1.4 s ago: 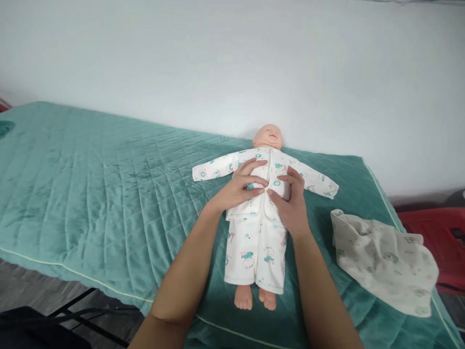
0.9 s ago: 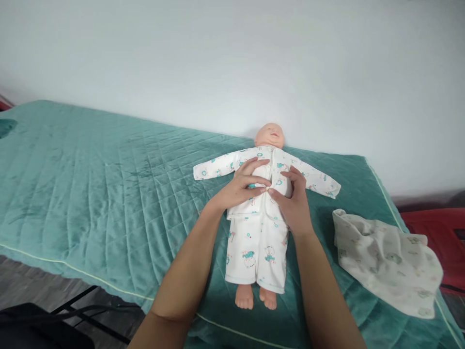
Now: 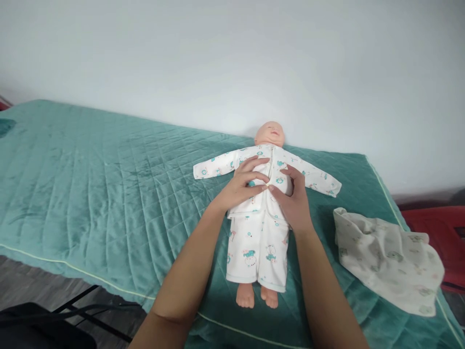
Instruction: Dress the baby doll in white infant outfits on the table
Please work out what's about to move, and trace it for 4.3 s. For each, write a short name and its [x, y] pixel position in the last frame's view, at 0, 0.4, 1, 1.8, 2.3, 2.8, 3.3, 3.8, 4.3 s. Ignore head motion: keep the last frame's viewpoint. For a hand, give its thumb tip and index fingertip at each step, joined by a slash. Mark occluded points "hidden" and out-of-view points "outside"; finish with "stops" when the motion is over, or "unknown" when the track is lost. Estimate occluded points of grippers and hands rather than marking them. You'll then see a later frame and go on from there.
left hand: [268, 187]/[270, 185] [266, 184]/[267, 185] [266, 188]/[269, 188] [265, 190]/[270, 188] [266, 192]/[269, 187] [267, 190]/[263, 190] [260, 191]/[260, 192] [265, 190]/[262, 192] [266, 191]/[265, 190]
right hand: [271, 187]/[282, 173] [272, 188]/[282, 173] [271, 187]/[282, 173] [270, 188]/[282, 173] [273, 190]/[281, 173] [272, 189]/[281, 173] [269, 191]/[279, 174] [268, 191]/[270, 189] [270, 190]/[270, 190]

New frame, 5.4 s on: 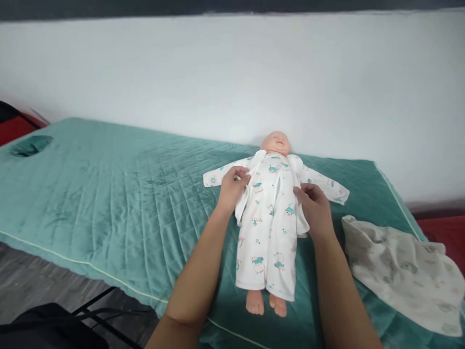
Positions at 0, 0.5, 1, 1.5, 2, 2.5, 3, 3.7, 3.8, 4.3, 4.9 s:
baby doll: [272, 204] [272, 204] [272, 204] [272, 204] [272, 204] [272, 204] [272, 204] [279, 203] [283, 204] [281, 207] [274, 203]
white printed baby shirt: [272, 184] [272, 187] [271, 189] [269, 187] [272, 187] [271, 186] [266, 188] [252, 191] [253, 191] [254, 192] [272, 188]
left hand: [248, 176]/[247, 172] [239, 171]/[241, 161] [239, 172]/[246, 164] [229, 168]/[234, 160] [232, 173]/[239, 162] [232, 168]/[229, 162] [227, 164]/[227, 165] [221, 169]/[225, 160] [221, 171]/[227, 164] [223, 172]/[225, 164] [223, 176]/[225, 164]
right hand: [292, 188]/[297, 188] [315, 188]/[320, 178] [298, 186]/[297, 171] [296, 185]/[297, 173] [308, 176]/[301, 166] [292, 173]/[293, 161] [236, 171]/[233, 167] [244, 170]/[239, 163] [248, 168]/[243, 161] [246, 169]/[241, 159] [300, 174]/[300, 163]

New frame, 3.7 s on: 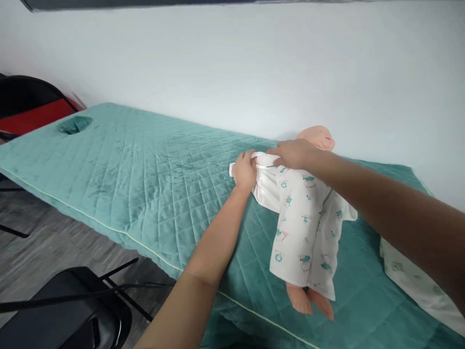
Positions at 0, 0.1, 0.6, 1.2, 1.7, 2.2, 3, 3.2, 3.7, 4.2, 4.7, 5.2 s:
baby doll: [309, 199] [313, 199] [312, 202] [302, 199] [309, 197] [294, 196] [284, 195] [284, 193] [282, 189] [275, 197] [290, 200] [285, 199]
white printed baby shirt: [280, 184] [280, 184] [281, 185] [298, 183] [298, 182] [304, 187] [304, 186] [304, 186] [316, 188] [318, 188] [310, 183] [310, 183]
white printed baby pants: [308, 229] [308, 229] [308, 229] [308, 229] [308, 229] [308, 229] [308, 229] [308, 229] [308, 229] [308, 229] [308, 229] [285, 224]
left hand: [252, 159]/[255, 152] [250, 162]/[256, 155] [253, 163]/[254, 155] [252, 167]/[254, 155] [284, 164]/[286, 157] [334, 173]/[330, 172] [333, 177]/[333, 169] [329, 177]/[329, 171] [314, 164]/[320, 159] [312, 172]/[316, 168] [307, 164]/[311, 155] [278, 167]/[280, 155]
right hand: [275, 162]/[268, 156] [279, 160]/[274, 153] [278, 160]/[272, 151] [337, 170]/[336, 159] [338, 178]/[339, 166] [337, 177]/[339, 167] [346, 178]/[344, 173] [349, 178]/[344, 173] [360, 179]/[354, 173] [368, 173]/[364, 172] [338, 174]/[334, 166] [304, 176]/[310, 162]

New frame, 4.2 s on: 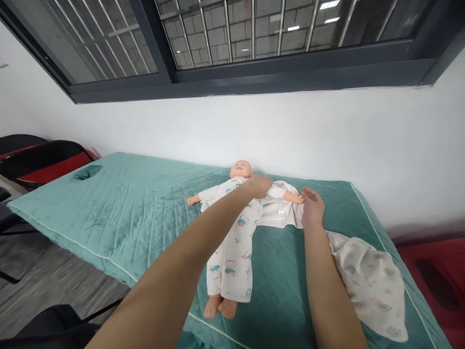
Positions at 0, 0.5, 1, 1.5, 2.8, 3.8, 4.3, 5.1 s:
white printed baby shirt: [276, 207] [262, 203] stops
white printed baby pants: [232, 246] [232, 246] [227, 236] [222, 242] [226, 248] [230, 257] [230, 263] [232, 257]
left hand: [260, 195]/[266, 191] [244, 190]/[249, 183] [229, 193]/[233, 184] [220, 201]/[227, 196] [225, 199]/[222, 212] [225, 227]/[220, 229] [220, 230]/[221, 229] [221, 223]/[221, 224]
right hand: [303, 192]/[303, 190] [271, 195]/[272, 188] [246, 199]/[252, 187] [237, 199]/[244, 190] [233, 207]/[244, 207] [240, 215]/[251, 216] [245, 231]/[254, 239] [251, 232]/[257, 227]

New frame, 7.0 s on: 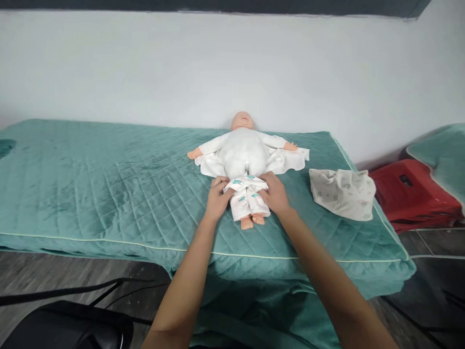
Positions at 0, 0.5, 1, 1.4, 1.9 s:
white printed baby pants: [247, 197] [249, 201] [249, 205] [249, 220] [249, 250]
left hand: [235, 187]/[235, 192] [252, 236]/[237, 193] [246, 226]/[239, 194] [240, 229]/[240, 201] [225, 265]/[241, 236]
right hand: [259, 187]/[256, 181] [260, 194]/[258, 188] [254, 232]/[253, 201] [254, 226]/[259, 218] [273, 260]/[261, 232]

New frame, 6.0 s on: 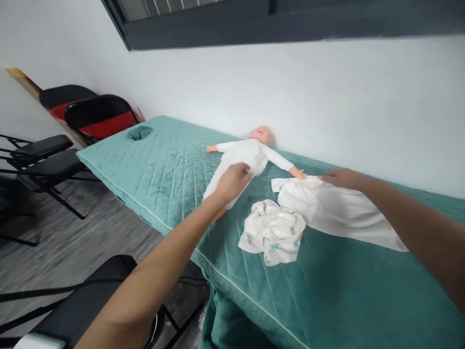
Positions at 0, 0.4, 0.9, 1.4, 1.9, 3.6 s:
baby doll: [240, 165] [249, 166] stops
white printed baby shirt: [331, 207] [354, 212] [451, 276] [419, 264] [430, 251] outside
white printed baby pants: [272, 232] [285, 239] [410, 267] [396, 257] [403, 274] outside
left hand: [250, 173]/[249, 171] [290, 235]/[283, 227] [398, 263]/[430, 232] [390, 235]/[375, 231] [384, 264]/[375, 252] outside
right hand: [318, 176]/[328, 180] [378, 199]/[375, 204] outside/[450, 249] [435, 293]/[421, 257] [450, 234]/[422, 218] [464, 274]/[439, 247]

